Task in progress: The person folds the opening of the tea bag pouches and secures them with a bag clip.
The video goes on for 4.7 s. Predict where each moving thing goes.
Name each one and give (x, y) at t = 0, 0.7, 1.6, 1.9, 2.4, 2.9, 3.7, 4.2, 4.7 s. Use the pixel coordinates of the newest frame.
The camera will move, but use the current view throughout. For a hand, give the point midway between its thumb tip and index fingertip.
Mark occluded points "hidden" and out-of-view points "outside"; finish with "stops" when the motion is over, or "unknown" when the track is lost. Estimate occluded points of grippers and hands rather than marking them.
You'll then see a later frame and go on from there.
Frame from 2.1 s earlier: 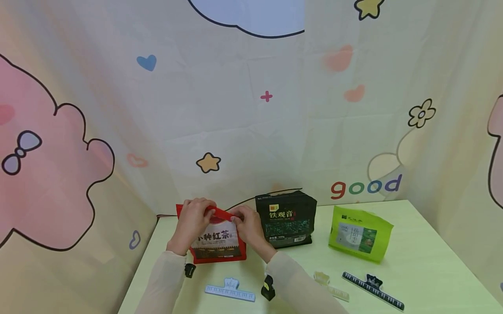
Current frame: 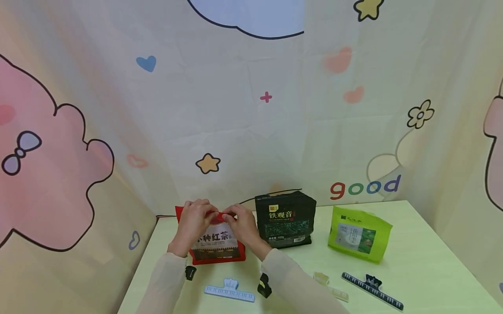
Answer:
left hand: (223, 211) (220, 209) (219, 209) (217, 209) (217, 207) (218, 207) (217, 208) stops
right hand: (227, 212) (228, 212) (224, 210) (225, 211) (231, 212) (235, 212) (234, 212) (238, 211) (236, 237)

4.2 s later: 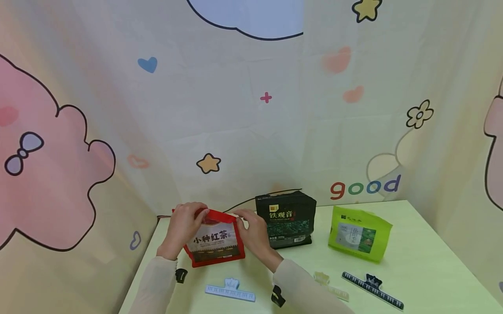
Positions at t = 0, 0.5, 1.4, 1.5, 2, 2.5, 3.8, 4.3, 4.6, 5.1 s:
light blue bag clip: (230, 291) (230, 291) (230, 291) (230, 291) (230, 291) (230, 291) (226, 270) (229, 258) (226, 248) (228, 237)
right hand: (238, 211) (237, 236) (234, 266) (234, 268) (235, 273) (235, 274) (232, 260) (232, 246) (235, 239) (236, 228)

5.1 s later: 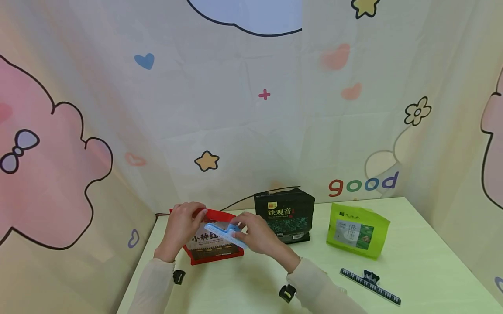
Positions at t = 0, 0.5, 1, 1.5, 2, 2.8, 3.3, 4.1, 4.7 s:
light blue bag clip: (227, 235) (229, 223) (229, 214) (229, 210) (229, 210) (228, 212) (226, 212) stops
right hand: (235, 225) (238, 216) (238, 206) (239, 202) (238, 203) (239, 205) (237, 204) (233, 205) (232, 207)

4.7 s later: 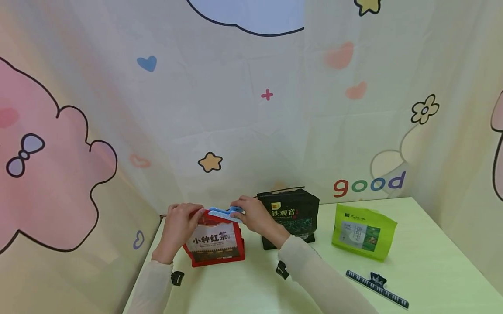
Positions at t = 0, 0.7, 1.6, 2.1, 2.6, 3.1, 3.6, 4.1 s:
right hand: (235, 208) (233, 207) (232, 207) (229, 207) (230, 206) (228, 205) stops

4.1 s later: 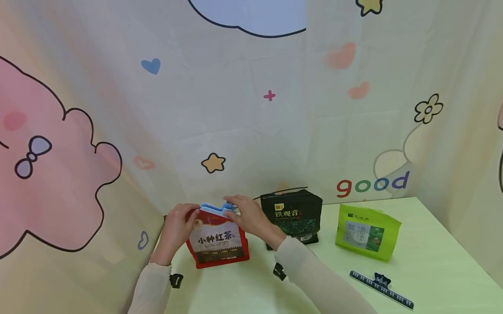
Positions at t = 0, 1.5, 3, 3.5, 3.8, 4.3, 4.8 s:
left hand: (206, 206) (240, 215) (287, 203) (292, 195) (294, 195) stops
right hand: (229, 203) (264, 218) (312, 202) (312, 194) (311, 195) (310, 200) (310, 200)

